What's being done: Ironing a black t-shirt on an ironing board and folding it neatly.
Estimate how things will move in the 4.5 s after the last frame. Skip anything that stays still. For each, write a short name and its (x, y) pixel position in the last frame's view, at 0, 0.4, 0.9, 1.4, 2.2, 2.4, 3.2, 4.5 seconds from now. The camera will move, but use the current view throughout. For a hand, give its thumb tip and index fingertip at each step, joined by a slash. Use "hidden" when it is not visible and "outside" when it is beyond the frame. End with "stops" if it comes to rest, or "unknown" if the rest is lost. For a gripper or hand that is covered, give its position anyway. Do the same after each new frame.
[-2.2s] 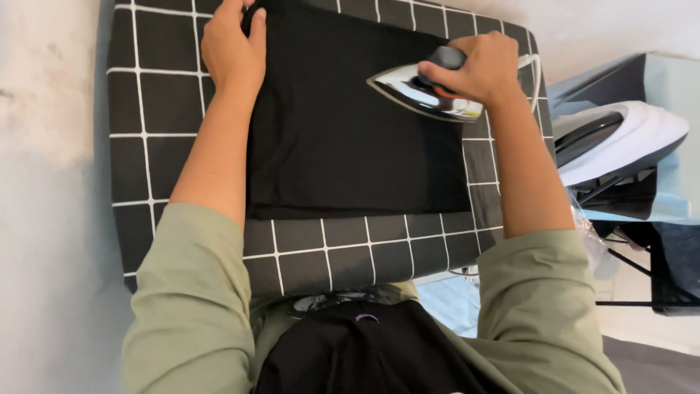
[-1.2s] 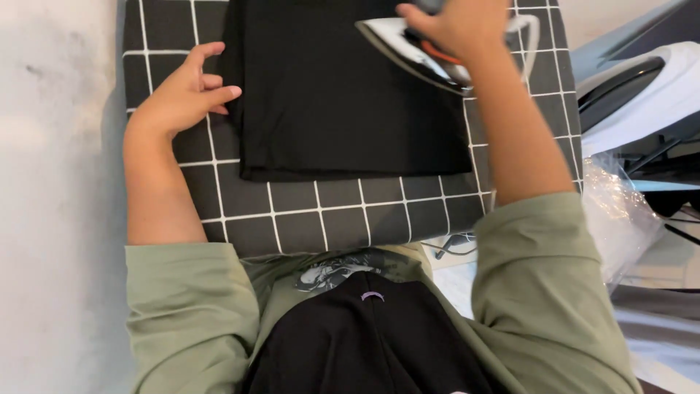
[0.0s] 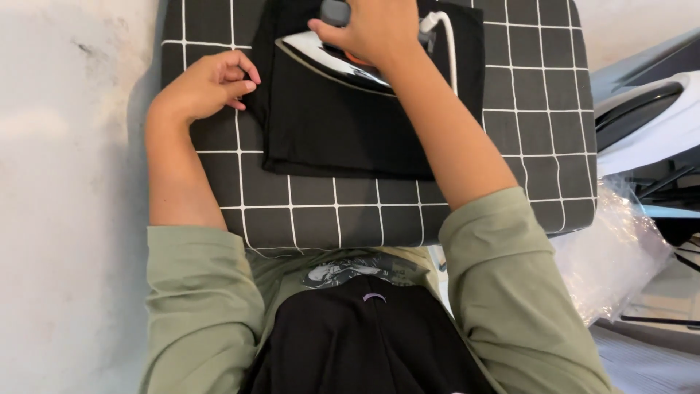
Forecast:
chrome iron with gray handle: (428, 70) (457, 81) (416, 91) (341, 84) (468, 137) (425, 130) (419, 131) (443, 136)
left hand: (253, 84)/(255, 85) (253, 79)/(256, 80) (251, 74)/(256, 76) (256, 79)/(253, 77) (267, 138)/(264, 146) (262, 138)/(260, 148) (263, 137)/(259, 148) (311, 115)/(307, 104)

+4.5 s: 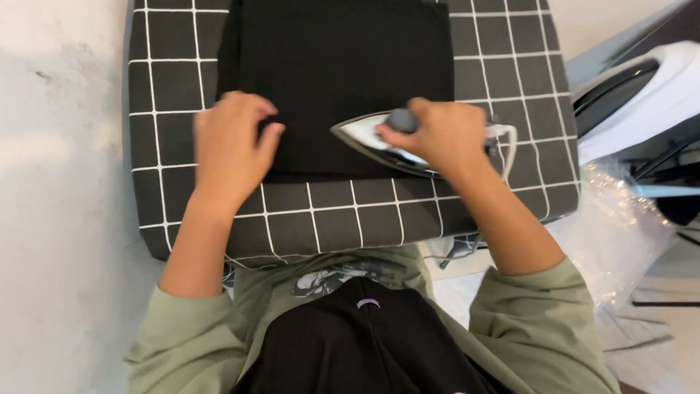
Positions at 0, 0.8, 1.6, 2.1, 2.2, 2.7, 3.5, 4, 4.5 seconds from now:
chrome iron with gray handle: (407, 140) (358, 14) (480, 31) (528, 47) (528, 47) (528, 47) (528, 47) (528, 47) (518, 43)
folded black t-shirt: (339, 82) (339, 82) (339, 82) (339, 82) (353, 93) (352, 87) (344, 63) (340, 93) (340, 93)
left hand: (278, 128)/(271, 118) (351, 148)/(367, 114) (287, 69)/(258, 24) (267, 9)/outside (269, 11)/outside outside (240, 148)/(258, 142) (226, 186)/(231, 178) (232, 167)/(229, 176)
right hand: (382, 133)/(421, 121) outside outside/(497, 12) (463, 7)/outside (452, 13)/(446, 3) outside (480, 141)/(469, 140) (495, 159)/(484, 155) (523, 7)/(556, 17)

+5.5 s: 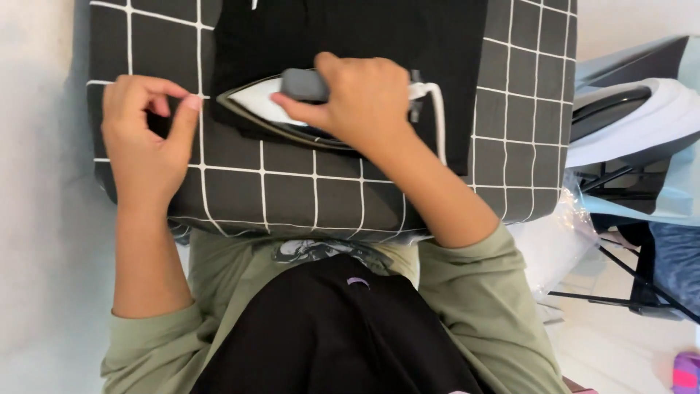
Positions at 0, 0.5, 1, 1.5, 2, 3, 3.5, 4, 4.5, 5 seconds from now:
chrome iron with gray handle: (317, 107) (430, 96) (412, 80) (427, 58) (408, 13) (408, 12) (417, 2) outside outside (438, 50)
left hand: (194, 98)/(187, 103) (238, 54)/(206, 33) unknown
right hand: (277, 98)/(340, 90) (417, 71)/(462, 77) (396, 59)/(448, 60) (413, 30)/(455, 41) outside outside outside outside outside (427, 16)/(477, 37)

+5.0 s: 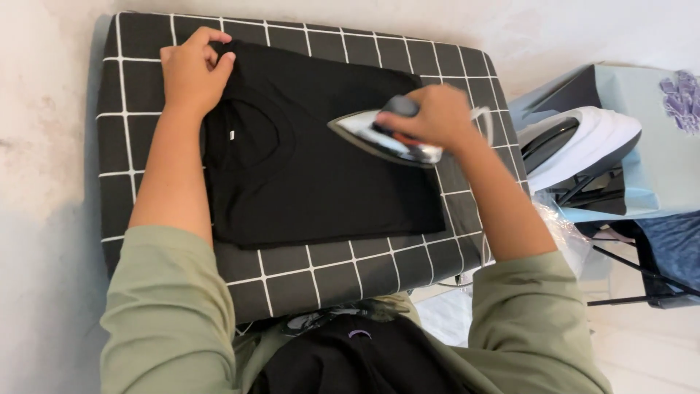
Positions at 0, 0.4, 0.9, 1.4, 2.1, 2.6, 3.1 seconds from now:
chrome iron with gray handle: (394, 134) (375, 143) (375, 143) (375, 143) (377, 138) (372, 113) (280, 82)
left hand: (228, 54)/(229, 42) (227, 53)/(228, 41) (224, 46)/(226, 37) (221, 46)/(233, 40) (218, 48)/(228, 41) (220, 45)/(204, 73) unknown
right hand: (377, 117)/(421, 122) (438, 60)/(432, 71) (415, 68)/(418, 75) (414, 67)/(415, 71) (361, 116)/(401, 117) (353, 91)/(391, 92) (246, 51)/(287, 45)

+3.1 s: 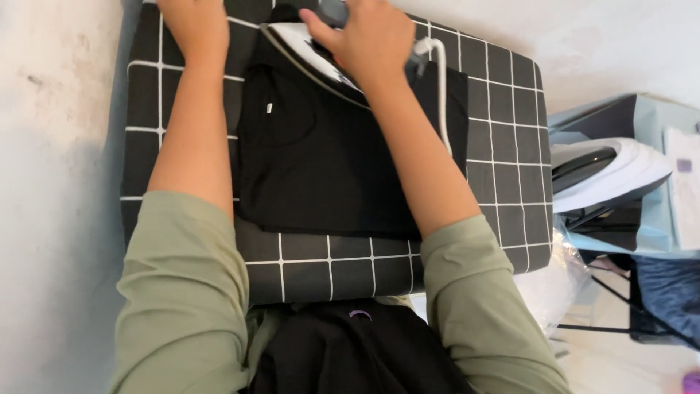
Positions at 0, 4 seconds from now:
chrome iron with gray handle: (330, 55) (463, 152)
right hand: (305, 14)/(350, 16) (461, 123)/(500, 133)

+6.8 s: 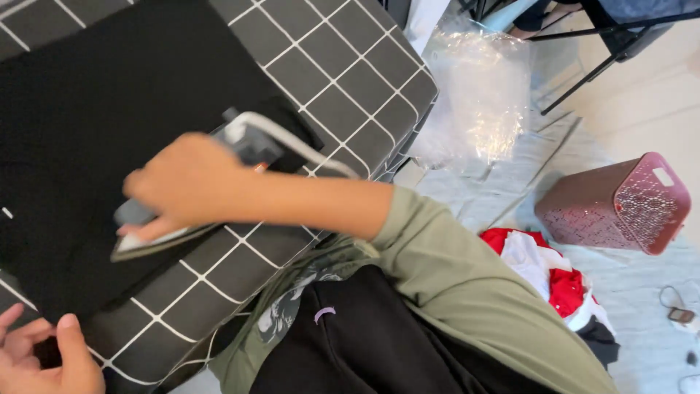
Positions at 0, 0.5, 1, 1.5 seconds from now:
chrome iron with gray handle: (197, 197) (225, 169) (329, 30) outside
left hand: (69, 319)/(22, 303) (66, 309)/(67, 292) (231, 222)/(206, 184) (236, 229)/(212, 189)
right hand: (124, 232)/(165, 193) (161, 192)/(200, 165) (280, 1)/(328, 6) (235, 65)/(248, 28)

